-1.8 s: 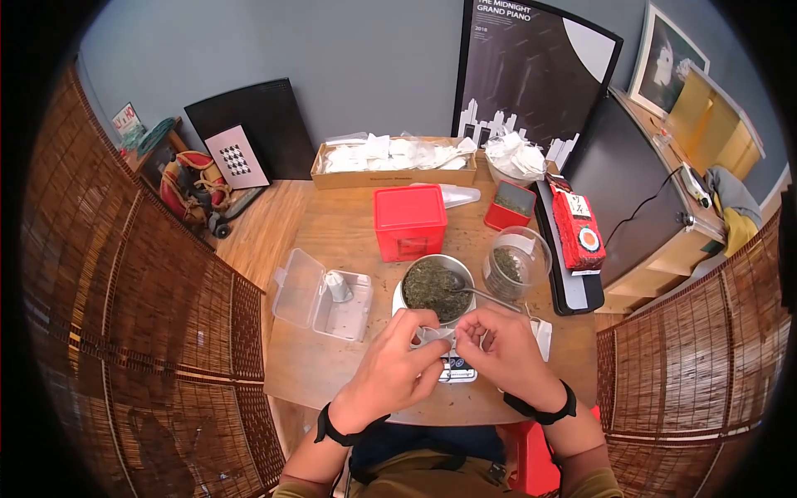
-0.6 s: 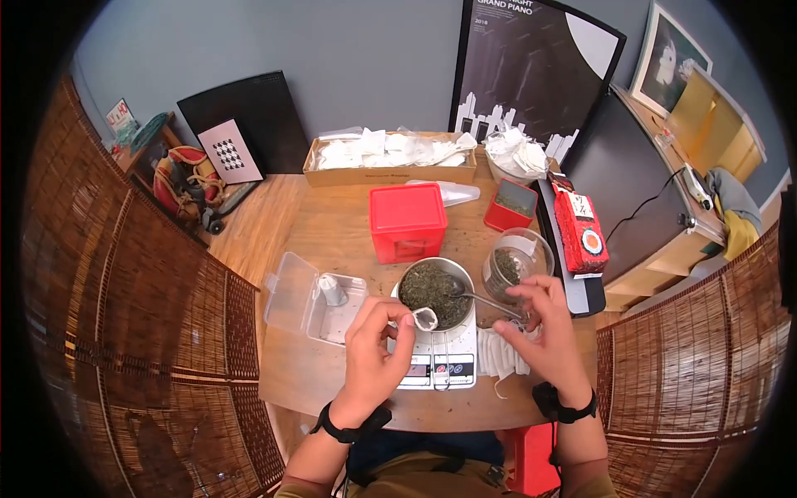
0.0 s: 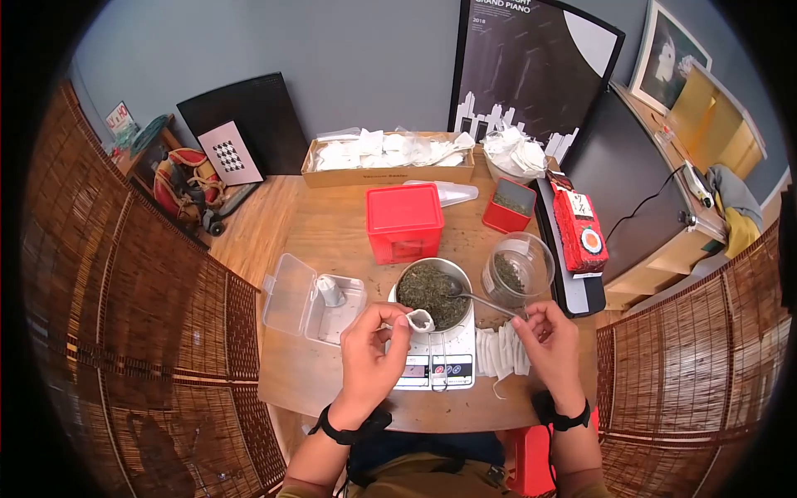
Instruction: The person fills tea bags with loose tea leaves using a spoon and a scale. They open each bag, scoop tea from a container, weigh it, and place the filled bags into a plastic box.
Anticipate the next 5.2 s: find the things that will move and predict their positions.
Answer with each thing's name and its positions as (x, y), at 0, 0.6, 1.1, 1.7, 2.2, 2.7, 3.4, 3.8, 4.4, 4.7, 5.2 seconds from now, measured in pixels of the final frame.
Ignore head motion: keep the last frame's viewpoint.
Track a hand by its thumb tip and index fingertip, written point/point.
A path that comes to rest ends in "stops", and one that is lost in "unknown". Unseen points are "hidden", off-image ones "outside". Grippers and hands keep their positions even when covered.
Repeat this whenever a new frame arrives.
metal spoon: (482, 300) (480, 290) (493, 281) (484, 275) (476, 274) (478, 283) (486, 282) (487, 277) (480, 286) (480, 283) (474, 298)
white drawstring tea bag: (421, 321) (428, 316) (434, 310) (432, 314) (431, 311) (428, 312) (429, 311) (432, 311) (430, 311) stops
left hand: (402, 317)/(407, 319) (410, 312)/(413, 310) (420, 306)/(422, 307) stops
right hand: (515, 326)/(526, 312) (518, 294)/(505, 290) (547, 273)/(532, 274) (526, 255)/(514, 258) (515, 279)/(507, 269) (510, 283)/(500, 279) (528, 277)/(514, 278) (538, 266)/(522, 266) (527, 284)/(515, 277) (520, 291)/(514, 282) (503, 301)/(500, 296)

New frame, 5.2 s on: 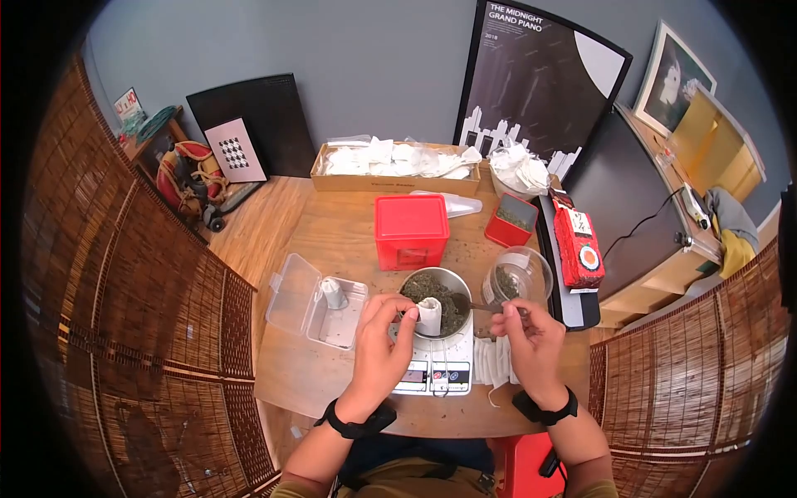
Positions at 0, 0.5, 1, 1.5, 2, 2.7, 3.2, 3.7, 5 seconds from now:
metal spoon: (477, 306) (480, 302) (489, 291) (486, 293) (484, 295) (476, 302) (479, 306) (484, 298) (479, 299)
right hand: (505, 311)/(501, 306) (518, 300)/(507, 300) (538, 291)/(524, 289) (537, 284)/(523, 283) (530, 298)/(520, 291) (497, 317)/(494, 307) (510, 304)/(499, 302) (527, 297)/(514, 297) (524, 305)/(515, 296)

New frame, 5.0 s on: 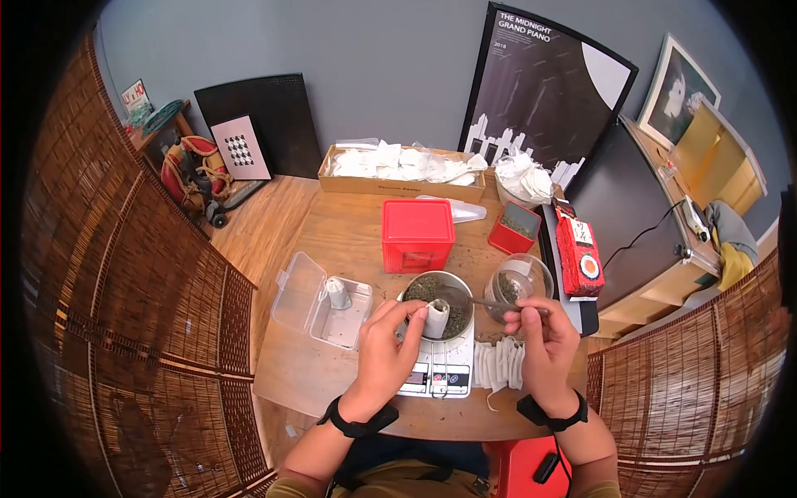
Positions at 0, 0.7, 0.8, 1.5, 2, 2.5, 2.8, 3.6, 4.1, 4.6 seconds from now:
right hand: (527, 310)/(518, 301) (506, 312)/(499, 306) (512, 310)/(502, 305) (543, 296)/(529, 295) (531, 310)/(521, 303) (519, 320)/(515, 308) (500, 318)/(496, 311) (536, 296)/(523, 295) (529, 303)/(520, 298) (518, 321)/(514, 310)

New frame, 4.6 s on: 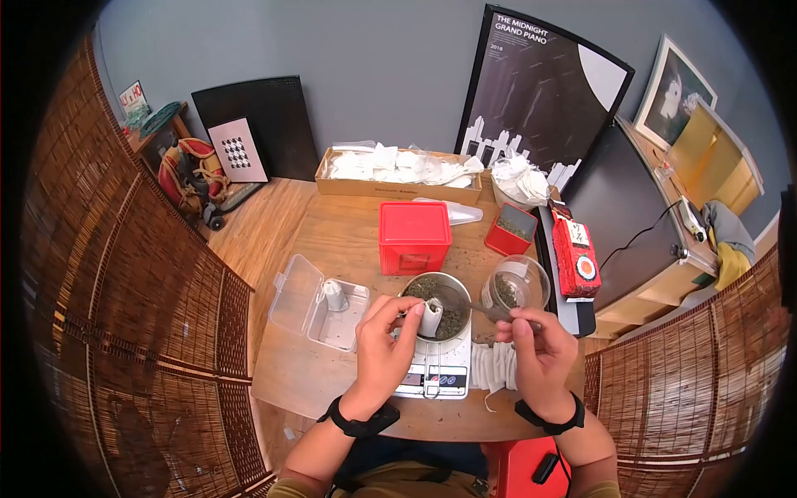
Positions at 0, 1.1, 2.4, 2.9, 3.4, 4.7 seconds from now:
metal spoon: (481, 310) (478, 309) (478, 316) (474, 306) (478, 310) (473, 328)
right hand: (514, 322)/(511, 311) (511, 308)/(501, 306) (508, 333)/(507, 321) (498, 326)/(498, 315) (513, 312)/(502, 309) (504, 347)/(504, 335)

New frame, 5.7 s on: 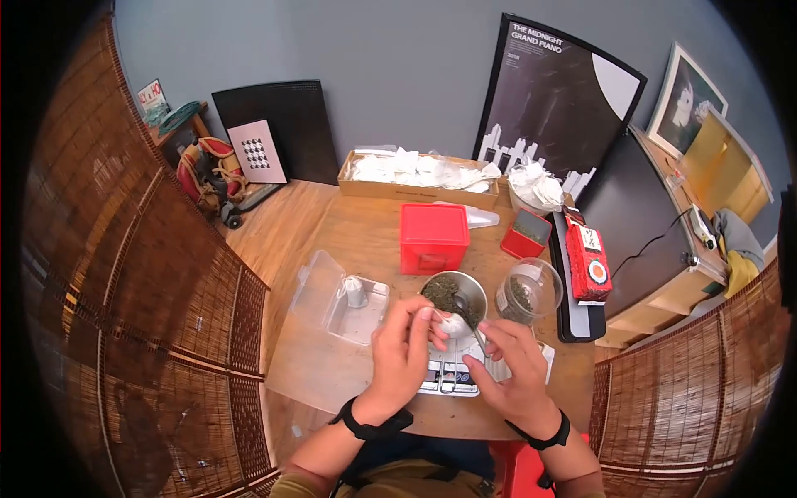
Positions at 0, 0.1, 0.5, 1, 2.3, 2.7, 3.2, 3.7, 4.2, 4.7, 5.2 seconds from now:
white drawstring tea bag: (453, 326) (460, 336) (382, 315) (370, 297) stops
white drawstring tea bag: (548, 362) (548, 362) (548, 362) (548, 362) (557, 368) (499, 433) (480, 445) (472, 408) (459, 366) (452, 329) (423, 310)
left hand: (425, 311)/(431, 305) (428, 319)/(434, 313) (350, 311)/(360, 306) (353, 278)/(358, 281) (437, 369)/(437, 345) (489, 428)/(496, 412) (471, 461)/(482, 440) (445, 426)/(443, 414) (436, 386)/(434, 377) (428, 357)/(428, 346) (401, 326)/(398, 314)
right hand: (467, 362)/(482, 330) (456, 360)/(468, 327) (424, 366)/(433, 335) (463, 395)/(469, 377) (551, 393)/(556, 385) (499, 439)/(504, 438) (475, 450)/(481, 440) (461, 428)/(462, 417) (451, 396)/(462, 384) (475, 374)/(493, 346) (495, 344)/(495, 329)

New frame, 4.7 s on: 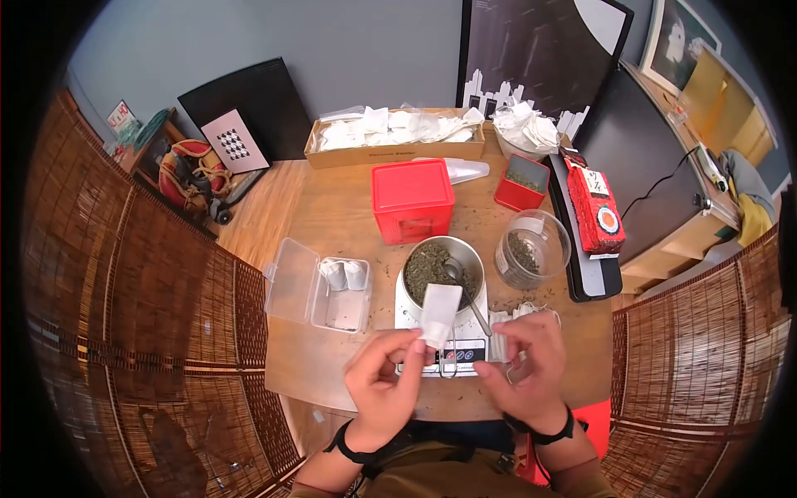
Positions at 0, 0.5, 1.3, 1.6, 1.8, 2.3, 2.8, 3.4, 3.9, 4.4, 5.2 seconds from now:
metal spoon: (470, 296) (482, 290) (483, 295) (480, 282) (480, 301) (490, 264) (491, 276) (502, 264) (501, 259) (490, 263) (483, 262)
white drawstring tea bag: (438, 314) (399, 293) (402, 294) (407, 298) (407, 299) (425, 297) (437, 292) (439, 291) (439, 287) (436, 289) (433, 288)
left hand: (418, 345)/(415, 333) (380, 315)/(375, 300) (387, 309)/(383, 296) (390, 309)/(386, 296) (392, 306)/(387, 296) (414, 292)/(411, 282) (423, 284)/(423, 274) (431, 279)/(426, 269) (431, 269)/(431, 262) (426, 270)/(427, 259) (423, 276)/(415, 258)
right hand: (473, 361)/(491, 328) (495, 321)/(493, 303) (506, 303)/(504, 294) (507, 293)/(504, 285) (511, 301)/(507, 295) (514, 278)/(513, 269) (519, 270)/(511, 269) (543, 258)/(532, 259) (551, 247)/(538, 248) (529, 264)/(521, 256) (517, 280)/(516, 268)

